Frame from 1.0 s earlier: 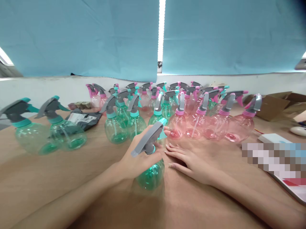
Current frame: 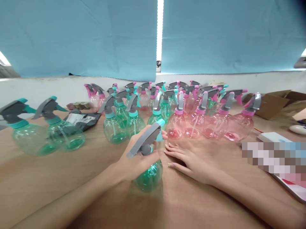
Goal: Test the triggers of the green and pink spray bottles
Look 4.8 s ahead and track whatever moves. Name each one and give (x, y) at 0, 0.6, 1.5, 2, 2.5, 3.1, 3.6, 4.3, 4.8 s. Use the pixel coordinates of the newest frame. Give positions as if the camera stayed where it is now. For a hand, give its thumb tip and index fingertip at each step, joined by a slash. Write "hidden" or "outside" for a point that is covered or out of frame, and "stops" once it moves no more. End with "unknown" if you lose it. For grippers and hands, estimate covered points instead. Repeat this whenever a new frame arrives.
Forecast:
left hand: (157, 150)/(164, 139) (159, 148)/(165, 127) (159, 149)/(164, 130) (156, 148)/(162, 136) unknown

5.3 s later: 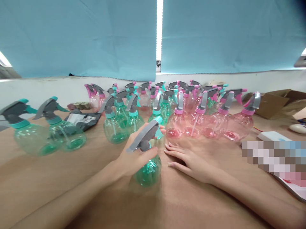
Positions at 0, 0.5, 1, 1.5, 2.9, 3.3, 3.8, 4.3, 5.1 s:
green spray bottle with grey trigger head: (146, 158) (147, 158) (148, 158) (120, 164) (93, 133) (91, 133) (91, 129) stops
green spray bottle with grey trigger head: (114, 125) (114, 125) (114, 125) (114, 125) (114, 125) (114, 125) (114, 125) (113, 129) (116, 183)
right hand: (170, 165)/(163, 152) (170, 166)/(163, 151) (167, 168)/(162, 152) (117, 198)/(122, 157) (83, 142)/(94, 124) (82, 143)/(93, 122) (111, 132)/(119, 119) (99, 130)/(119, 121) (93, 205)/(120, 171)

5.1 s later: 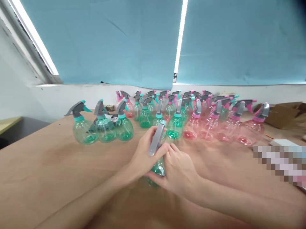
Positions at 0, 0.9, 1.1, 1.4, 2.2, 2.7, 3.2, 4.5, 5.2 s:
green spray bottle with grey trigger head: (157, 160) (172, 148) (173, 148) (174, 147) stops
left hand: (165, 144)/(167, 133) (177, 141)/(181, 136) (179, 140)/(179, 138) (181, 141)/(186, 130) (184, 142)/(186, 129) (183, 141)/(186, 128) (183, 141)/(186, 129) (181, 141)/(188, 129) (183, 140)/(189, 131)
right hand: (144, 172)/(156, 154) (182, 169)/(177, 149) (183, 168)/(177, 149) (183, 167)/(177, 149) (183, 164)/(177, 150) stops

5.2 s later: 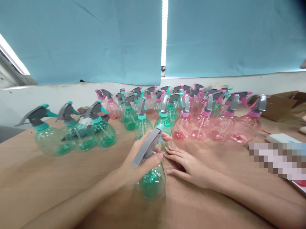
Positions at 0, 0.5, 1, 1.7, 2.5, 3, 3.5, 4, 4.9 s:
left hand: (163, 153)/(170, 140) (163, 153)/(170, 139) (162, 156)/(168, 149) (159, 157)/(169, 139) (163, 156)/(170, 134) (162, 156)/(171, 139) (162, 155)/(170, 139) unknown

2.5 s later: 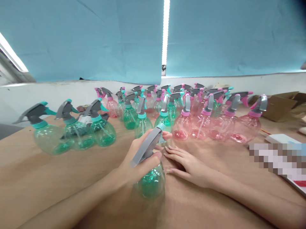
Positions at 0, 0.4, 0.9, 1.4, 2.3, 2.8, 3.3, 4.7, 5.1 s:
right hand: (168, 173)/(163, 154) (169, 173)/(163, 154) (169, 173)/(164, 154) (169, 173)/(163, 154) (169, 173)/(163, 154) (169, 173)/(163, 154) (169, 173)/(163, 155) (168, 173)/(163, 154) (170, 183)/(160, 160)

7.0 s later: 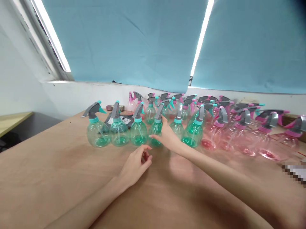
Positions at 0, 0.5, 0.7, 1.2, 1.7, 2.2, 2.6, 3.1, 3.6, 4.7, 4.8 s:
green spray bottle with grey trigger head: (177, 128) (177, 128) (177, 128) (176, 128) (183, 140) (208, 164) (213, 163) (206, 160) (207, 159) (218, 161) (219, 162)
left hand: (149, 157)/(151, 152) (154, 157)/(155, 152) (157, 157)/(158, 153) (164, 148)/(162, 142) (168, 149)/(166, 145) (222, 148)/(217, 134) (217, 149)/(223, 139) (211, 148)/(217, 137) (216, 148)/(221, 135) (226, 152)/(230, 149) (228, 153)/(230, 149)
right hand: (151, 136)/(160, 113) (179, 137)/(177, 138) (179, 136)/(182, 126) (171, 132)/(180, 120) (178, 147)/(185, 132) (199, 183)/(203, 153) (220, 175)/(210, 157) (214, 174)/(205, 157) (216, 175)/(205, 156) stops

